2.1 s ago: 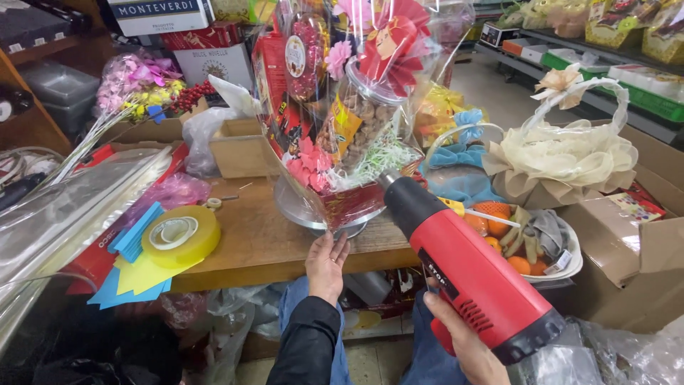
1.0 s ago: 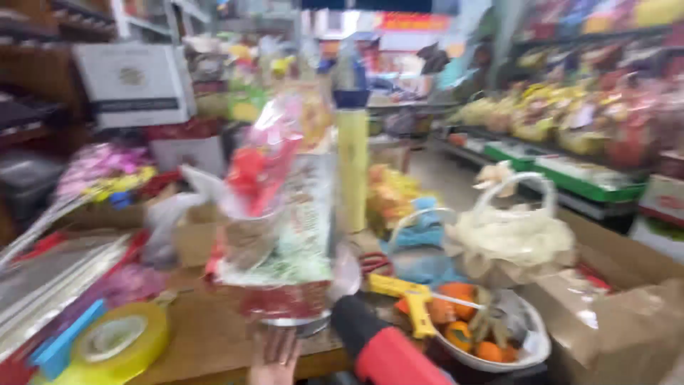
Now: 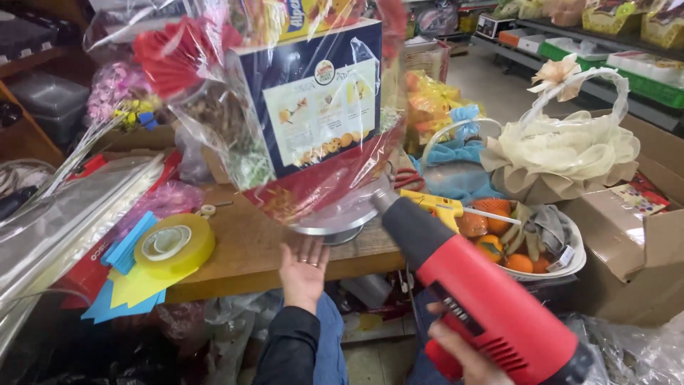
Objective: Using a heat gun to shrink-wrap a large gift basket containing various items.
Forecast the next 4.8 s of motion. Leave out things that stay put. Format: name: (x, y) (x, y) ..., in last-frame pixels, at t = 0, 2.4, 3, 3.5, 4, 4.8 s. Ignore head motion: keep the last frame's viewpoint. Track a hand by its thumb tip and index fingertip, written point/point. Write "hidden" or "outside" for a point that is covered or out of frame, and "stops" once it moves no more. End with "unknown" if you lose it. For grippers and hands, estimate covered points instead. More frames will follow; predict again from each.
red and black heat gun: (483, 294) hidden (438, 269) (428, 280) (421, 278) (408, 279)
cellophane-wrapped gift basket: (299, 107) (335, 91) (332, 87) (335, 94) stops
silver metal turntable: (333, 217) (322, 210) (320, 207) stops
left hand: (281, 244)/(300, 239) (337, 231)/(336, 232) (335, 232)/(334, 236) (335, 233)/(331, 234) (336, 231)/(329, 237) (339, 230)/(323, 228)

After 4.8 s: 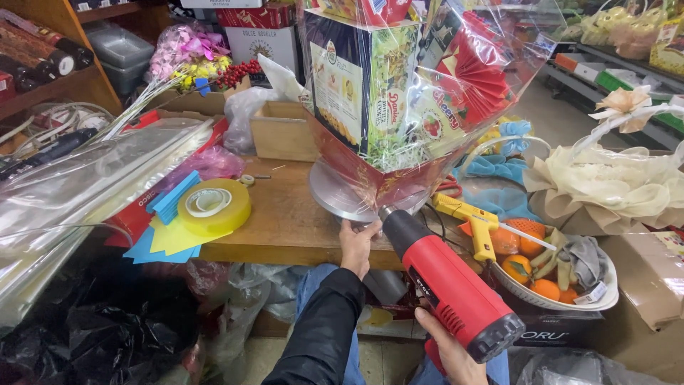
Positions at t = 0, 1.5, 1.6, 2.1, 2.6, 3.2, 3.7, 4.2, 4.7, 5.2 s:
red and black heat gun: (449, 280) (456, 286) (457, 287) (465, 286) (525, 316) (489, 300) (475, 286) (474, 280) (461, 284) (450, 285)
cellophane-wrapped gift basket: (404, 88) (404, 100) (405, 100) (401, 101) (385, 106) (363, 108) stops
left hand: (379, 222)/(363, 216) (385, 221)/(354, 220) (364, 202)/(365, 205) (364, 204)/(356, 206) (338, 220)/(345, 216) (370, 221)/(364, 226) (372, 228)/(361, 230) (371, 227)/(362, 226) (372, 228)/(360, 229) (370, 227)/(360, 234)
right hand: (420, 310)/(428, 294) (430, 314)/(437, 303) (429, 314)/(438, 303) (433, 310)/(439, 300) (468, 332)/(471, 320) (444, 322)/(446, 310) (433, 312)/(437, 298) (434, 303)/(440, 291) (429, 307)/(434, 297) (422, 312)/(427, 301)

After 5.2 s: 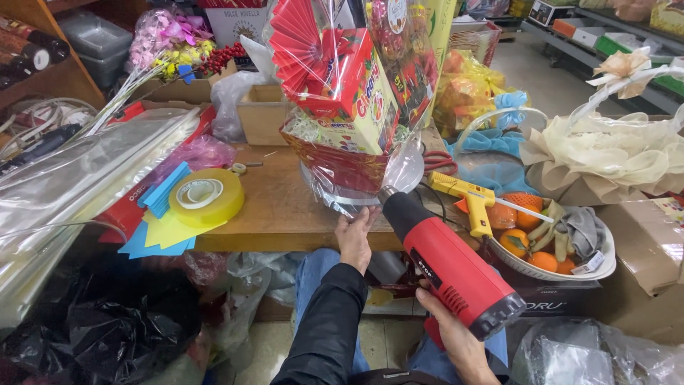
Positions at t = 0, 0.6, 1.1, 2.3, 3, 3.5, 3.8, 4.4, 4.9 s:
red and black heat gun: (449, 262) (442, 264) (439, 267) (477, 258) (456, 251) (459, 257) (441, 258) (451, 258) (432, 265)
cellophane-wrapped gift basket: (353, 86) (353, 86) (353, 87) (369, 86) (379, 85) (389, 84) (385, 91) stops
left hand: (367, 209)/(357, 216) (367, 207)/(357, 214) (357, 213)/(349, 204) (368, 217)/(361, 207) (376, 216)/(374, 204) (378, 216)/(372, 204) (375, 219)/(371, 205) stops
right hand: (422, 290)/(426, 279) (418, 293)/(422, 284) (415, 294)/(419, 284) (436, 279)/(444, 266) (422, 275)/(425, 265) (423, 281)/(437, 280) (418, 283)/(438, 266) (422, 281)/(440, 276) (412, 291)/(432, 276)

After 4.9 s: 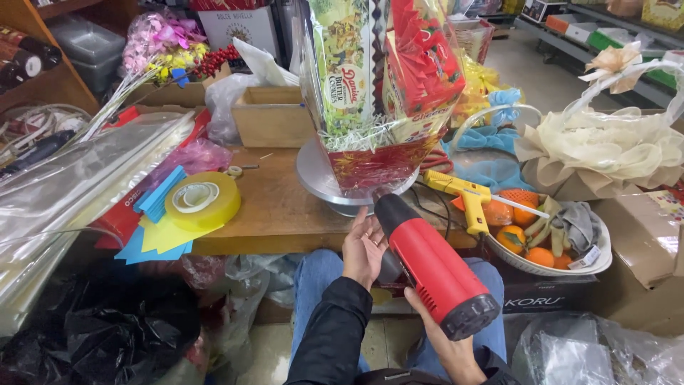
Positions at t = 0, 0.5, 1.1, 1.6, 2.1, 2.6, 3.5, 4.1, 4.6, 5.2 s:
red and black heat gun: (430, 264) (415, 266) (414, 262) (433, 258) (460, 257) (461, 256) (468, 252) (504, 238) (504, 234) (466, 242)
cellophane-wrapped gift basket: (378, 89) (378, 89) (378, 89) (378, 89) (378, 89) (378, 89) (378, 89) (378, 89) (378, 89) (379, 58)
right hand: (410, 291)/(430, 275) (395, 295)/(409, 285) (394, 293)/(408, 281) (410, 285)/(429, 273) (429, 279)/(437, 274) (431, 278)/(437, 273) (433, 276)/(439, 267) (461, 260)/(465, 253) (460, 253)/(472, 242) (430, 269)/(437, 253)

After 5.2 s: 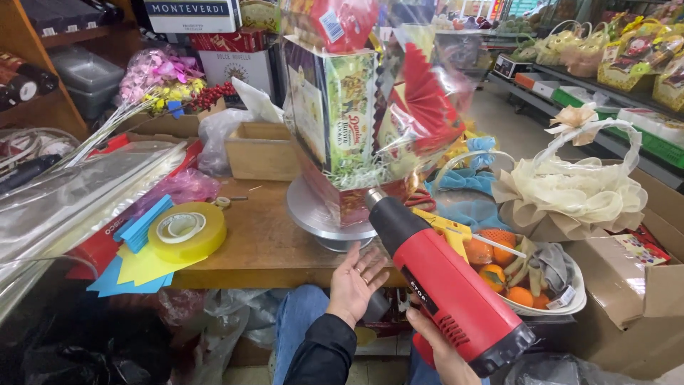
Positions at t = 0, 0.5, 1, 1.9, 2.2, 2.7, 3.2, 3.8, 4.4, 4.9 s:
red and black heat gun: (447, 281) (486, 271) (482, 271) (487, 257) (477, 256) (507, 256) (503, 256) (499, 237) (509, 246) (503, 261)
left hand: (356, 253)/(360, 240) (349, 253)/(347, 242) (353, 254)/(353, 240) (353, 253)/(353, 239) (352, 255)/(351, 241) (347, 252)/(348, 242) (348, 254)/(346, 241) (348, 253)/(349, 240) (347, 250)/(349, 240) (334, 250)/(336, 241)
right hand: (413, 308)/(420, 292) (442, 295)/(451, 287) (439, 296)/(446, 288) (445, 283)/(451, 272) (441, 281)/(443, 272) (458, 277)/(462, 272) (460, 279)/(462, 272) (451, 258)/(463, 251) (466, 267)/(475, 260) (463, 283)/(465, 276)

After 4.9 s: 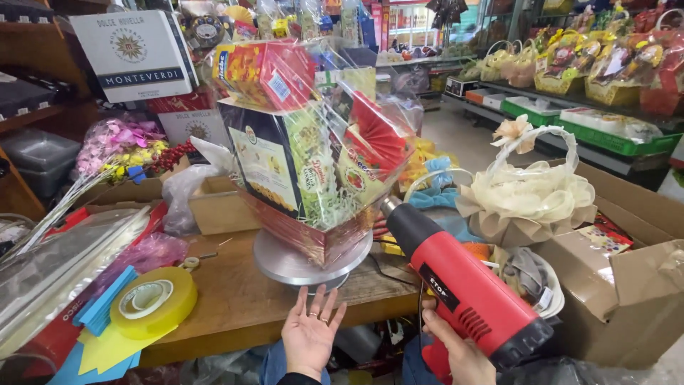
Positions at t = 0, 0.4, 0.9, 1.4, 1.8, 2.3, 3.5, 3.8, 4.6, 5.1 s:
red and black heat gun: (462, 282) (469, 290) (455, 303) (456, 294) (446, 295) (434, 288) (433, 287) (425, 277) (421, 248) (421, 242)
cellophane-wrapped gift basket: (312, 153) (312, 154) (302, 160) (294, 161) (293, 159) (286, 159) (280, 157) (281, 158) (284, 163) (285, 164)
left hand: (302, 299)/(304, 288) (283, 298)/(291, 286) (277, 298)/(292, 287) (274, 299)/(286, 285) (266, 301)/(282, 286) (266, 301)/(283, 284) (260, 303)/(279, 284) stops
right hand: (428, 311)/(430, 304) (432, 313)/(436, 306) (424, 340)/(425, 328) (424, 329)/(425, 321) (417, 333)/(419, 318) (409, 326)/(412, 308) (409, 324)/(410, 313) (400, 315)/(402, 305) (397, 291)/(401, 279) (397, 288)/(394, 274)

